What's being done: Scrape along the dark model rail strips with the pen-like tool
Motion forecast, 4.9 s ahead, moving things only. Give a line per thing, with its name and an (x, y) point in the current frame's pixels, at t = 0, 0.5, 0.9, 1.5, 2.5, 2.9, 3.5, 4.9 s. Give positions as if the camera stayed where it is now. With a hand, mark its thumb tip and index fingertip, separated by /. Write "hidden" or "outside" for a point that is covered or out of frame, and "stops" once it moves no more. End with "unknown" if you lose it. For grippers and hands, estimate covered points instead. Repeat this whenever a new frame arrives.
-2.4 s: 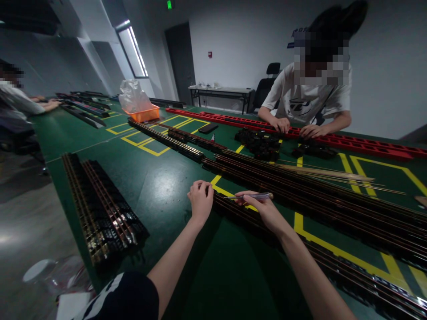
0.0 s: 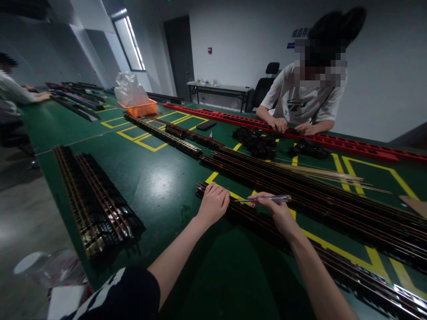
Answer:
pen-like scraping tool: (267, 199) (267, 199) (268, 200) (270, 200) (268, 200) (270, 201) (275, 202) (275, 201)
long dark model rail strip: (330, 262) (326, 261) (324, 261) stops
left hand: (228, 194)/(230, 199) (217, 188)/(220, 194) (216, 188)/(219, 193) (218, 189)/(221, 192) (226, 192)/(226, 196) (223, 190)/(224, 194) (222, 190)/(223, 193) (226, 193)/(228, 196)
right hand: (257, 197)/(249, 199) (257, 197)/(249, 200) (260, 198)/(253, 200) (262, 198)/(255, 199) (259, 199)/(251, 199) (261, 200)/(253, 201) (267, 200)/(259, 202) (266, 199)/(259, 202)

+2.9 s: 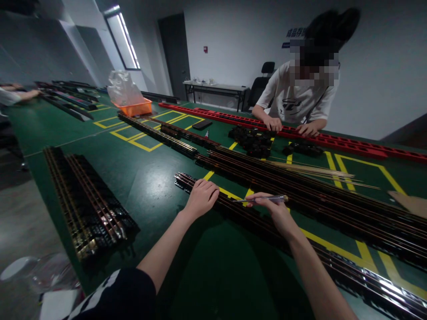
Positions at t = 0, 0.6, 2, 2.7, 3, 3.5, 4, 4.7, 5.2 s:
pen-like scraping tool: (264, 199) (269, 200) (269, 198) (268, 200) (267, 199) (268, 199) (272, 201) stops
left hand: (218, 189)/(219, 193) (217, 189)/(219, 193) (221, 192)/(224, 195) (228, 195)/(228, 199) (224, 192)/(224, 197) (219, 189)/(220, 194) (219, 189)/(220, 194) (220, 190)/(222, 193) (230, 197)/(233, 199)
right hand: (255, 198)/(248, 199) (261, 198)/(253, 200) (260, 197)/(253, 200) (258, 198)/(250, 200) (258, 198)/(249, 200) (258, 198)/(251, 201) (263, 199)/(255, 202) stops

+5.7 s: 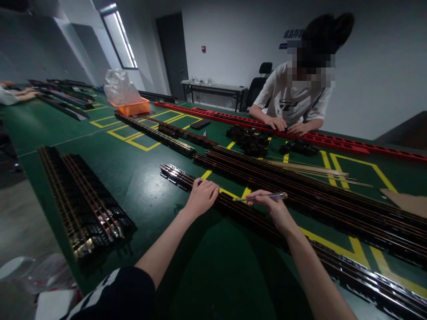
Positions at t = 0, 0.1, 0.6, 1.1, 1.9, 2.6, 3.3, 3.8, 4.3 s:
pen-like scraping tool: (264, 197) (263, 197) (264, 198) (267, 198) (269, 197) (270, 198) (268, 199) (273, 201) (269, 202)
long dark model rail strip: (278, 236) (276, 235) (274, 233) (272, 232) (272, 231) (273, 232) (267, 228) stops
left hand: (217, 187)/(219, 193) (216, 187)/(218, 192) (213, 186)/(215, 191) (212, 185)/(214, 190) (214, 187)/(217, 191) (228, 195)/(229, 198) (217, 188)/(219, 194) stops
right hand: (254, 196)/(246, 197) (254, 196)/(246, 197) (256, 197)/(248, 198) (259, 197)/(251, 199) (262, 196)/(254, 199) (262, 196)/(254, 199) (261, 197)/(252, 200) (267, 198)/(259, 201) (263, 198)/(256, 203)

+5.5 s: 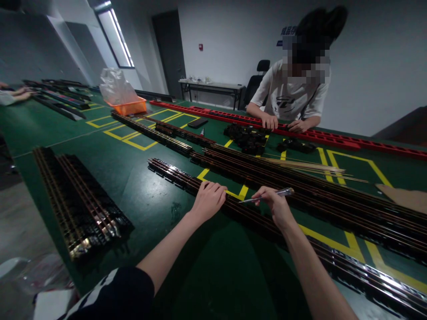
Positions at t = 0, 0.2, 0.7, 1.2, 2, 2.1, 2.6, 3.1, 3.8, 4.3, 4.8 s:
long dark model rail strip: (263, 225) (260, 223) (258, 221) (258, 221) (258, 220) (258, 221) (259, 221) (259, 220) (251, 216) stops
left hand: (225, 191)/(227, 191) (219, 188)/(221, 190) (217, 187)/(219, 191) (217, 187)/(219, 191) (217, 187)/(219, 191) (217, 188)/(219, 191) (232, 199)/(235, 196) (233, 198)/(234, 198) (216, 186)/(216, 190) stops
right hand: (261, 194)/(255, 198) (255, 195)/(247, 197) (254, 195)/(247, 197) (263, 193)/(257, 198) (271, 192)/(266, 200) (270, 192)/(266, 200) (270, 192)/(265, 199) (268, 193)/(265, 200) (255, 194)/(252, 199) (268, 196)/(267, 199) (269, 195)/(270, 199)

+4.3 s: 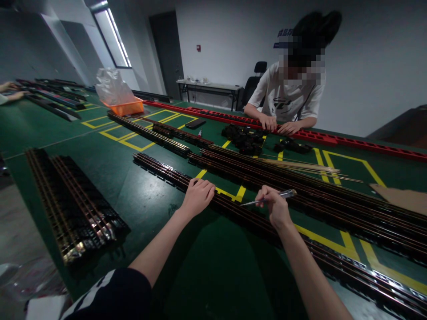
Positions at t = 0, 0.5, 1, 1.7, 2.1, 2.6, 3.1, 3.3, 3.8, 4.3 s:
left hand: (213, 187)/(214, 191) (213, 187)/(214, 191) (232, 200)/(234, 200) (232, 197)/(231, 199) (221, 191)/(220, 194) (215, 187)/(215, 192) (215, 187)/(216, 192) (215, 187)/(216, 192) (221, 192)/(222, 195) (230, 198)/(231, 198)
right hand: (265, 196)/(264, 200) (266, 196)/(267, 199) (265, 195)/(267, 199) (263, 195)/(264, 200) (254, 194)/(252, 200) (258, 195)/(255, 201) (264, 196)/(264, 200) stops

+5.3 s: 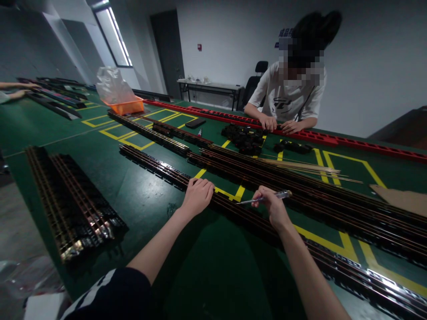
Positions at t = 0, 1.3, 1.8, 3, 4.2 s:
left hand: (212, 186)/(213, 190) (212, 186)/(213, 191) (227, 195)/(228, 198) (213, 186)/(214, 191) (211, 185)/(213, 190)
right hand: (259, 190)/(256, 201) (263, 194)/(265, 201) (262, 194)/(264, 200) (254, 193)/(251, 201) (262, 195)/(263, 201)

